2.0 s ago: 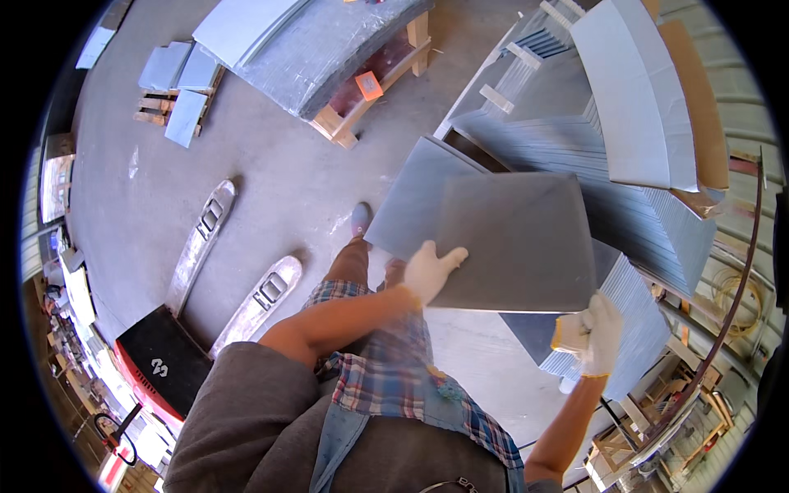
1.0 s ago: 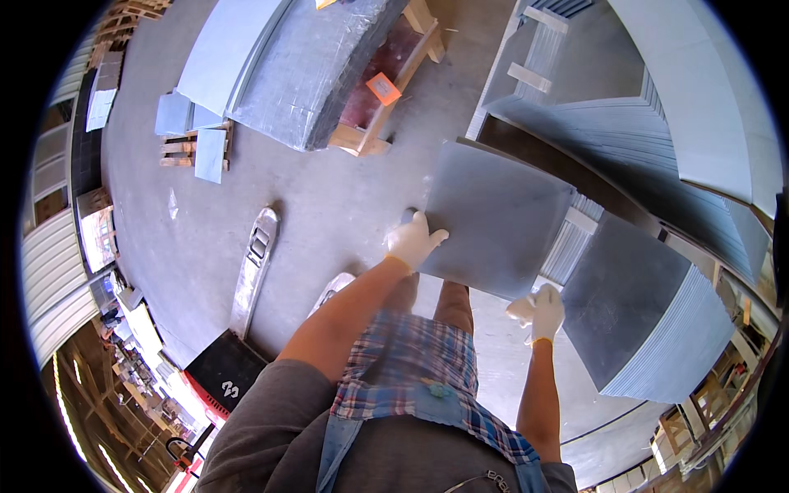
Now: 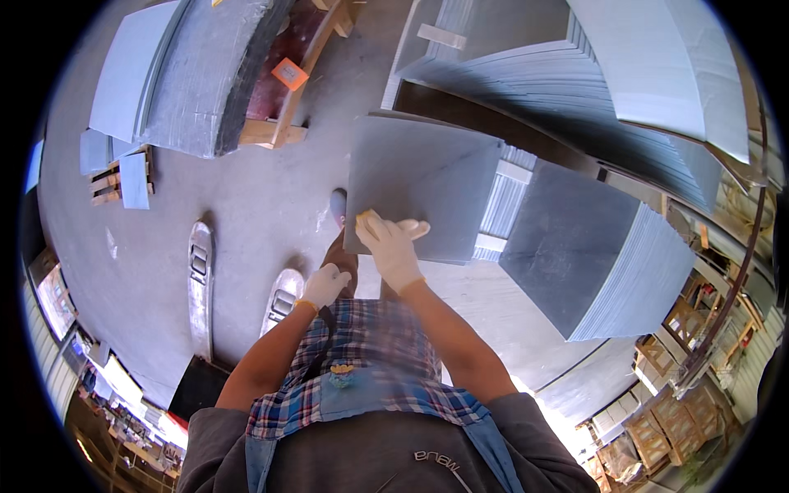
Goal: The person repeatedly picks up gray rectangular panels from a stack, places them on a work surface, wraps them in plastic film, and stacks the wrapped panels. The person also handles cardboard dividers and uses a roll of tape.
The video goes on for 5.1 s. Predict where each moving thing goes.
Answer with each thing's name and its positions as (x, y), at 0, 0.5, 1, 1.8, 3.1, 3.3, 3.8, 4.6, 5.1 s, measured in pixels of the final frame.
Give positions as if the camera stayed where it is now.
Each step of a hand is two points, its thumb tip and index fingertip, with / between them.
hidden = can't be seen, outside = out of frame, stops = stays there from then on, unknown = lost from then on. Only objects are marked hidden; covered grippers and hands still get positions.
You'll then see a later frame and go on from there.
gray square panel: (568, 245) (568, 245) (550, 226) (541, 226) (440, 183) (431, 186) (431, 185) (424, 185) (424, 185)
white wiping glove with yellow cuff: (392, 228) (574, 214) (613, 211) (596, 196) (499, 287) (482, 285) (480, 279) (413, 131) (496, 157)
left hand: (348, 276)/(336, 279) (411, 278)/(403, 287) (564, 297)/(544, 317) (537, 279)/(538, 289) (392, 220)/(366, 217) (386, 221)/(362, 217) (379, 221)/(358, 216) (369, 237)/(344, 221) (371, 235)/(350, 220)
right hand: (377, 241)/(364, 225) (568, 203)/(579, 191) (620, 205)/(623, 196) (607, 183)/(611, 177) (504, 269)/(502, 278) (493, 263)/(485, 268) (479, 262)/(479, 264) (366, 143)/(380, 117) (452, 148)/(466, 134)

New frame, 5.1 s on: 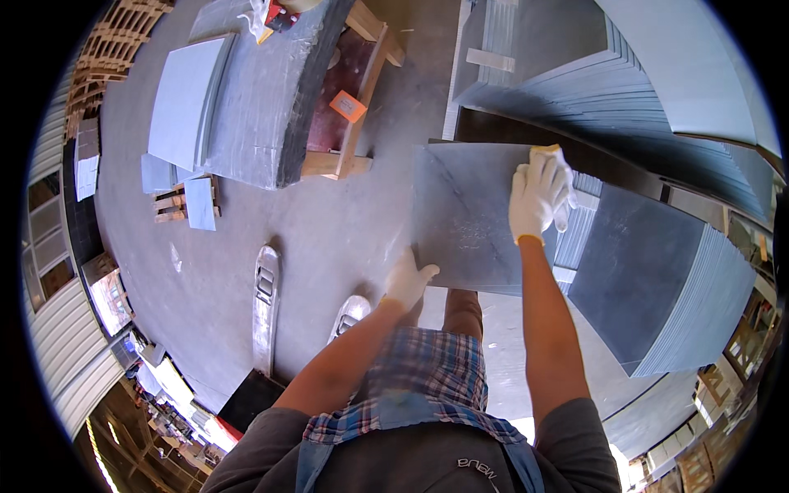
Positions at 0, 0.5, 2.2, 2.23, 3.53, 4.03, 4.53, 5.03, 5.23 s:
white wiping glove with yellow cuff: (555, 182) (561, 221) (542, 269) (546, 274) (627, 285) (641, 358) (624, 359) (612, 361) (605, 362)
left hand: (435, 267)/(414, 251) (407, 294)/(393, 280) (396, 266)/(388, 260) (398, 265)/(390, 258) (427, 289)/(420, 287) (533, 302)/(529, 303) (619, 345)/(614, 361) (617, 328)/(615, 337) (611, 324)/(613, 335)
right hand: (511, 175)/(523, 161) (517, 226)/(524, 208) (521, 275)/(521, 255) (531, 276)/(531, 256) (608, 295)/(609, 289) (647, 347)/(653, 340) (638, 339)/(658, 320) (623, 342)/(647, 319) (616, 337)/(641, 315)

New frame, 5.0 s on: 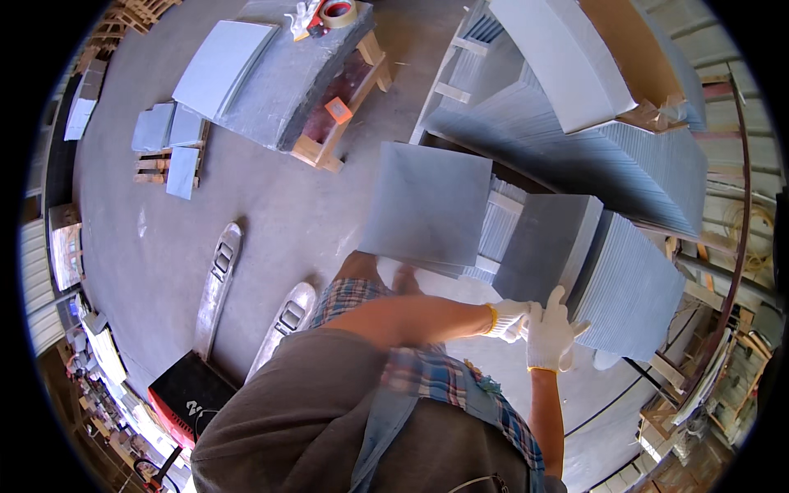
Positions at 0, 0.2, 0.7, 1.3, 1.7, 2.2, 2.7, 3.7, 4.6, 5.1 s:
gray square panel: (541, 251) (537, 248) (540, 247) (544, 250) (537, 242) (547, 271) (457, 226) (420, 195) (411, 186) (419, 196)
white wiping glove with yellow cuff: (530, 325) (522, 324) (528, 322) (528, 323) (531, 303) (558, 331) (510, 291) (489, 212) (409, 220) (381, 217)
left hand: (534, 302)/(535, 316) (527, 295)/(532, 308) (534, 303)/(535, 307) (531, 289)/(532, 304) (519, 287)/(520, 303) (503, 292)/(494, 315) (392, 212)/(399, 224) (371, 179)/(372, 192) (353, 230)/(343, 222) (351, 234)/(342, 229)
right hand: (538, 306)/(560, 290) (530, 300)/(553, 284) (536, 302)/(560, 287) (540, 307)/(564, 289) (540, 268)/(547, 276) (568, 294)/(566, 304) (508, 261)/(509, 272) (491, 192)/(503, 193) (381, 241)/(378, 224) (350, 228)/(347, 214)

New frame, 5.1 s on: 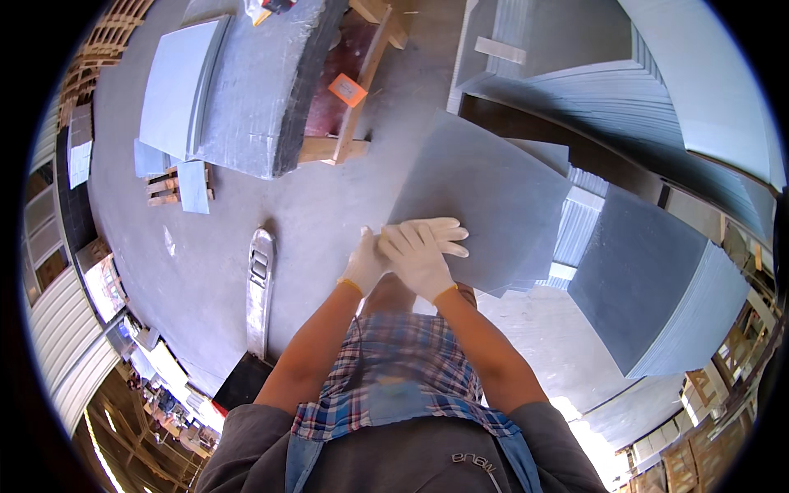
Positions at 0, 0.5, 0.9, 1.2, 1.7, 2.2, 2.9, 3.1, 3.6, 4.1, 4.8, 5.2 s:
gray square panel: (478, 205) (412, 209) stops
gray square panel: (635, 275) (635, 275) (635, 275) (635, 275) (631, 282) (620, 280) (635, 286) (583, 249) (507, 219) (500, 213) stops
white wiping glove with yellow cuff: (432, 235) (589, 218) (685, 275) (692, 263) (684, 251) (672, 237) (700, 354) (638, 346) (542, 324) (548, 315) (473, 176) (566, 191)
left hand: (396, 246)/(384, 235) (373, 243)/(386, 257) (398, 263)/(403, 277) (531, 305)/(526, 319) (618, 313)/(609, 332) (601, 308)/(602, 319) (573, 293)/(559, 303) (520, 259)/(497, 261) (455, 235)/(432, 234) (439, 234)/(422, 234) (435, 276)/(430, 284) (435, 276)/(432, 283)
right hand: (395, 254)/(388, 239) (566, 209)/(563, 192) (697, 249)/(703, 236) (699, 231)/(692, 239) (687, 236)/(690, 225) (672, 229)/(671, 213) (717, 321)/(729, 293) (663, 316)/(669, 295) (552, 292)/(556, 301) (548, 287)/(549, 281) (432, 188)/(430, 160) (539, 159)/(553, 149)

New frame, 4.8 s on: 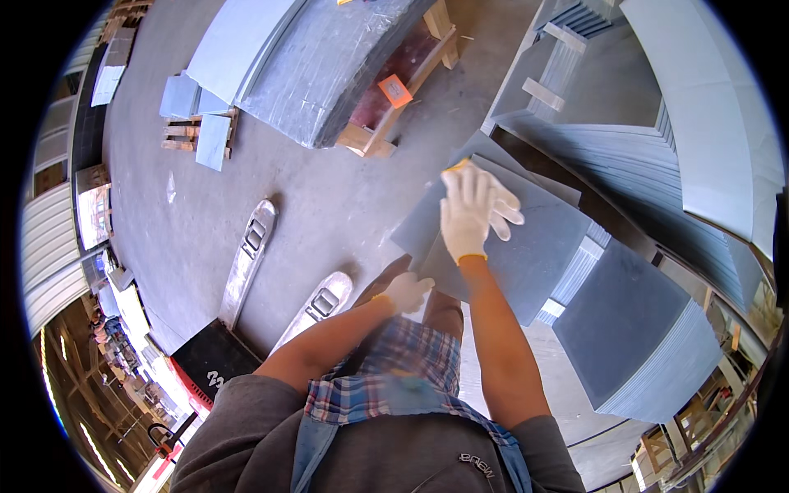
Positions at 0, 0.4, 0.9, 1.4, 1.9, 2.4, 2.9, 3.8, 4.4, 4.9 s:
white wiping glove with yellow cuff: (491, 197) (570, 228) (524, 256) (462, 280) (563, 245) (567, 289) (680, 307) (670, 315) (678, 308) (681, 309)
left hand: (432, 282)/(424, 291) (431, 283)/(425, 290) (426, 282)/(420, 293) (414, 295)/(410, 296) (402, 279)/(396, 284) (415, 275)/(409, 281) (490, 315)/(491, 303) (601, 357)/(586, 374) (599, 357)/(590, 368) (591, 356)/(590, 364)
right hand: (451, 199)/(457, 173) (552, 196)/(566, 189) (489, 257)/(499, 237) (426, 288)/(429, 268) (534, 236)/(540, 216) (559, 274)/(558, 267) (667, 292)/(675, 273) (666, 275)/(668, 265) (667, 262)/(670, 267) (671, 264)/(673, 266)

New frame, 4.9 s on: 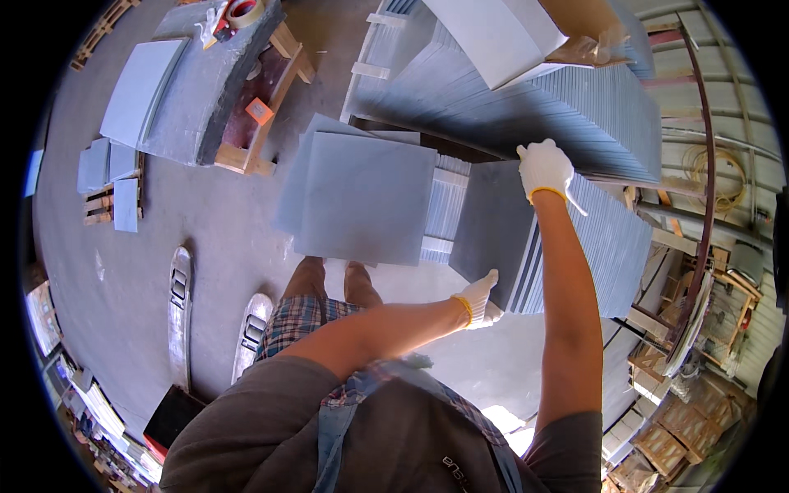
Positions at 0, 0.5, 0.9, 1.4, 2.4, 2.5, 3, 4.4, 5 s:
gray square panel: (491, 232) (489, 231) (494, 228) (397, 195) (363, 193) stops
white wiping glove with yellow cuff: (561, 187) (530, 174) (556, 192) (477, 277) (432, 237) (422, 206) (380, 171) (338, 231) (401, 247)
left hand: (492, 270)/(497, 281) (479, 262)/(492, 276) (464, 267)/(464, 300) (353, 225)/(339, 227) (309, 211)/(292, 210) (306, 215)/(291, 216) (303, 244)/(287, 241) (298, 247)/(287, 240) (275, 232)/(266, 237)
right hand: (525, 152)/(532, 155) (524, 155)/(532, 161) (557, 165)/(564, 175) (480, 249)/(484, 248) (433, 218)/(448, 217) (418, 185)/(436, 181) (349, 185)/(350, 159) (312, 241)/(312, 220) (391, 231)/(399, 218)

